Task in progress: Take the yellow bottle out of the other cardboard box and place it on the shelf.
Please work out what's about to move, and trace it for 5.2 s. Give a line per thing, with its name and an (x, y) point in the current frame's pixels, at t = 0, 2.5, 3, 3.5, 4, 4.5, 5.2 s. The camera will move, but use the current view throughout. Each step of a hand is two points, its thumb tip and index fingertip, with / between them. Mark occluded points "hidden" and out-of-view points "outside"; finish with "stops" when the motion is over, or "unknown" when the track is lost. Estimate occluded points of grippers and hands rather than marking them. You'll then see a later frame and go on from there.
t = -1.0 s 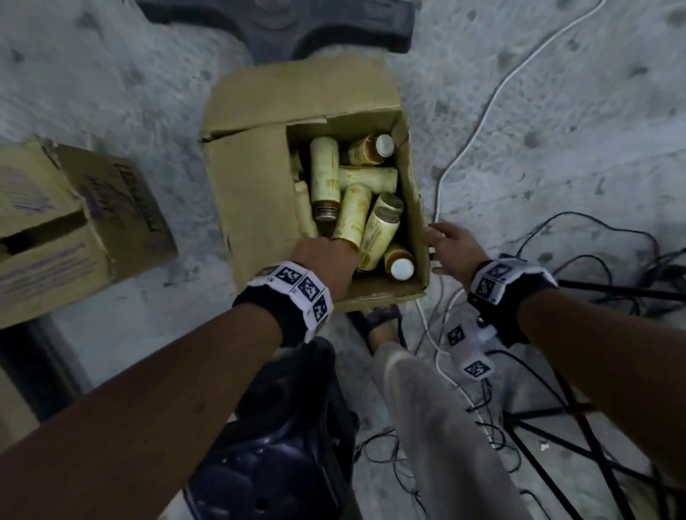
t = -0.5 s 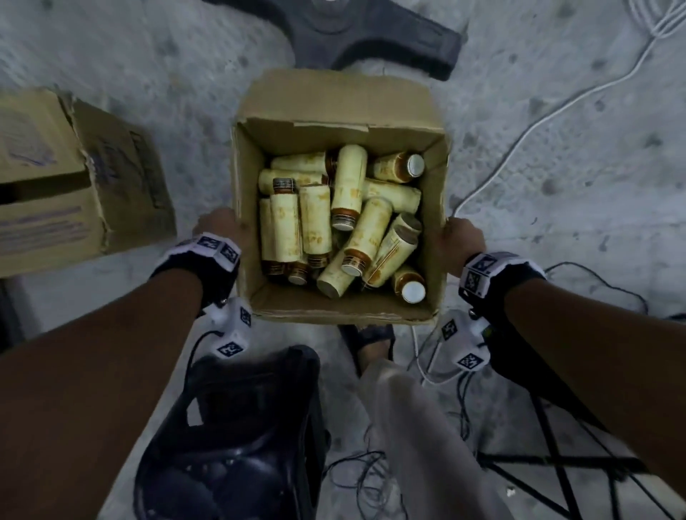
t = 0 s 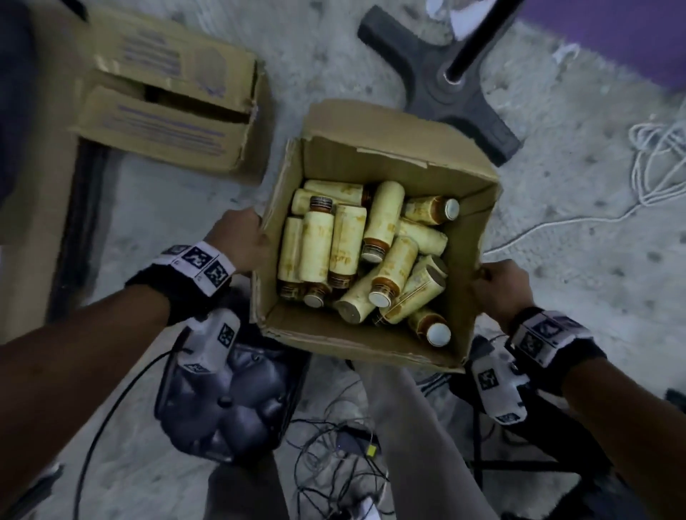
open cardboard box of bottles: (375, 247) (95, 351) stops
yellow bottle: (316, 240) hidden (159, 324) outside outside outside outside
yellow bottle: (383, 221) (169, 273) (154, 281) outside outside outside outside
right hand: (472, 278)/(480, 296) (109, 331)/(87, 330) (100, 331)/(90, 323) outside outside outside outside

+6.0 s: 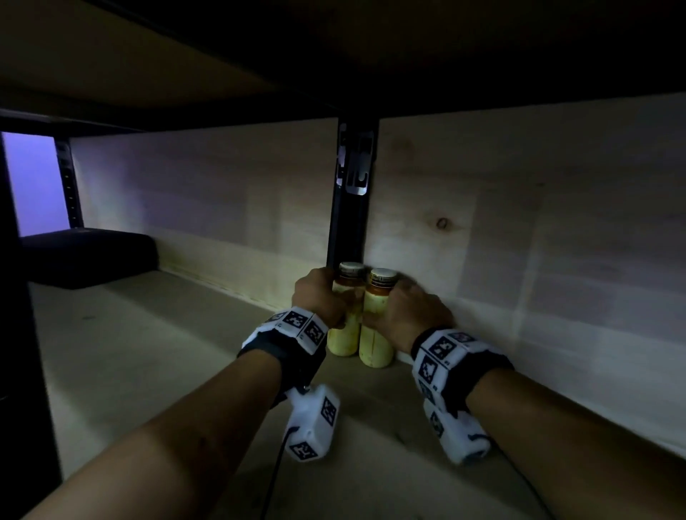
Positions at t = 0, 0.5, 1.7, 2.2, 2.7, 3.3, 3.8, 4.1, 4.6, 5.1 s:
left hand: (357, 295)/(343, 274) (353, 340)/(348, 316) unknown
right hand: (354, 318)/(387, 286) (510, 407)/(529, 379) unknown

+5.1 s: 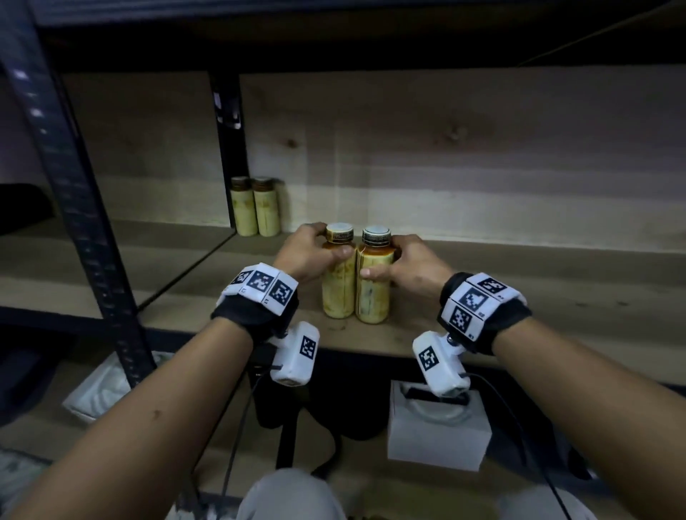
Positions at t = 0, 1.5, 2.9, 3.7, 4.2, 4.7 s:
yellow bottle: (339, 271) (288, 210) hidden hidden hidden (285, 206)
yellow bottle: (374, 274) (308, 204) stops
yellow bottle: hidden hidden outside outside outside (447, 437)
yellow bottle: hidden hidden outside outside outside (522, 479)
left hand: (352, 246)/(334, 229) (283, 202)/(275, 182) unknown
right hand: (358, 272)/(371, 247) (310, 213)/(334, 192) outside outside outside (495, 441)/(496, 407)

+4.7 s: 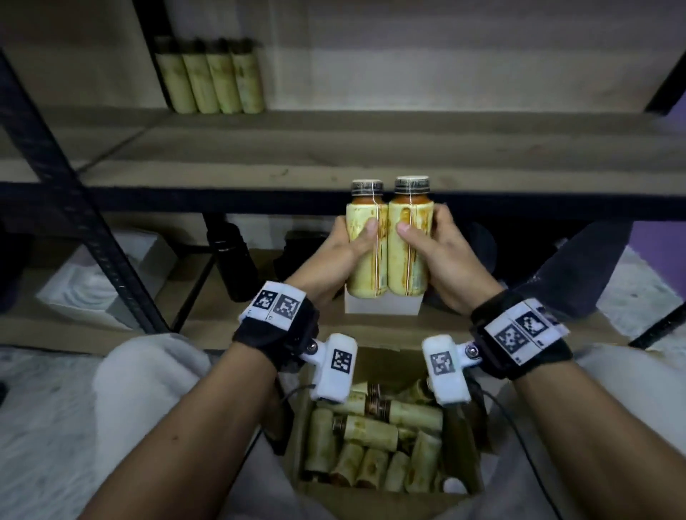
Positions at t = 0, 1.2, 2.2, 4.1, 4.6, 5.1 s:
yellow bottle: (367, 238) (322, 90) (271, 73) hidden hidden hidden
yellow bottle: (409, 237) (349, 93) (294, 75) hidden hidden hidden
yellow bottle: (345, 403) hidden hidden hidden (333, 444) (350, 420)
yellow bottle: (409, 415) hidden hidden (403, 412) (404, 425) (393, 406)
left hand: (379, 222)/(372, 218) (334, 64)/(314, 61) (272, 59)/(261, 53) unknown
right hand: (398, 225)/(405, 209) (340, 93)/(356, 71) (281, 71)/(304, 57) (399, 409)/(406, 408) (389, 412)/(391, 403) (389, 409)/(388, 392)

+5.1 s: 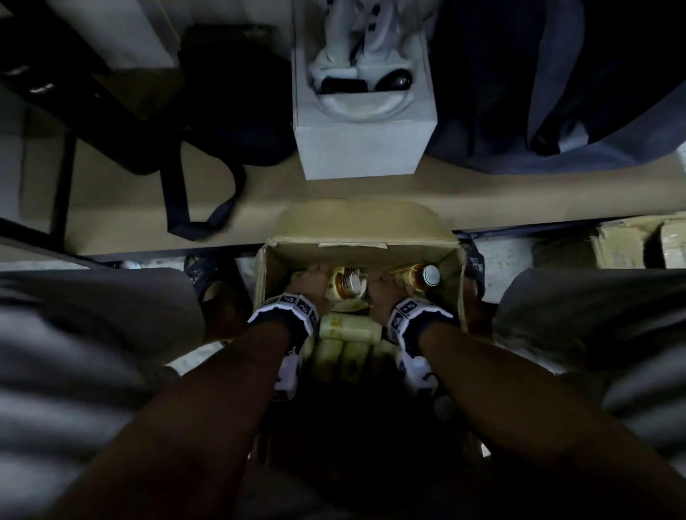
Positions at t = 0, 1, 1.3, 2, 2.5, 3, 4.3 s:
yellow bottle: (330, 285) (336, 198) hidden hidden hidden outside outside
yellow bottle: (376, 289) (484, 240) hidden hidden hidden outside outside
left hand: (332, 301)/(326, 269) (425, 203)/(393, 62) unknown
right hand: (371, 304)/(370, 280) (421, 222)/(441, 77) unknown

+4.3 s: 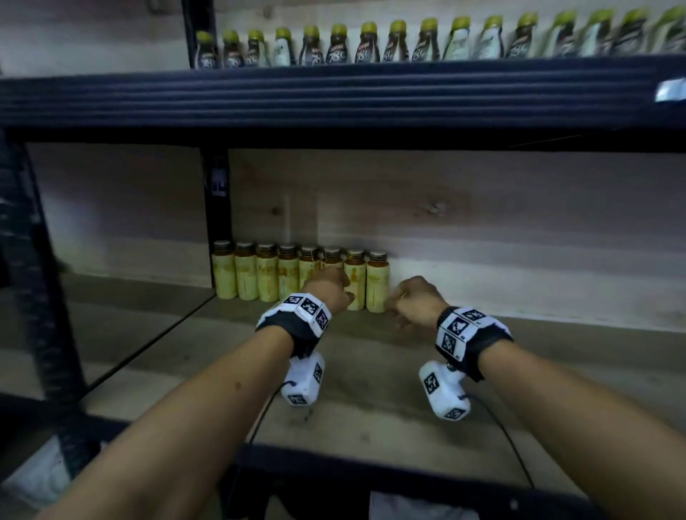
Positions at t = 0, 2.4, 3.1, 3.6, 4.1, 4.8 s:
yellow bottle: hidden outside outside hidden (433, 412) (410, 277)
yellow bottle: hidden outside outside hidden (475, 420) (430, 281)
left hand: (353, 295)/(346, 283) outside outside (433, 416)/(414, 399) (426, 338)/(396, 315) (407, 270)/(394, 262)
right hand: (387, 304)/(390, 306) outside outside (447, 436)/(444, 412) (432, 347)/(439, 337) (420, 272)/(430, 272)

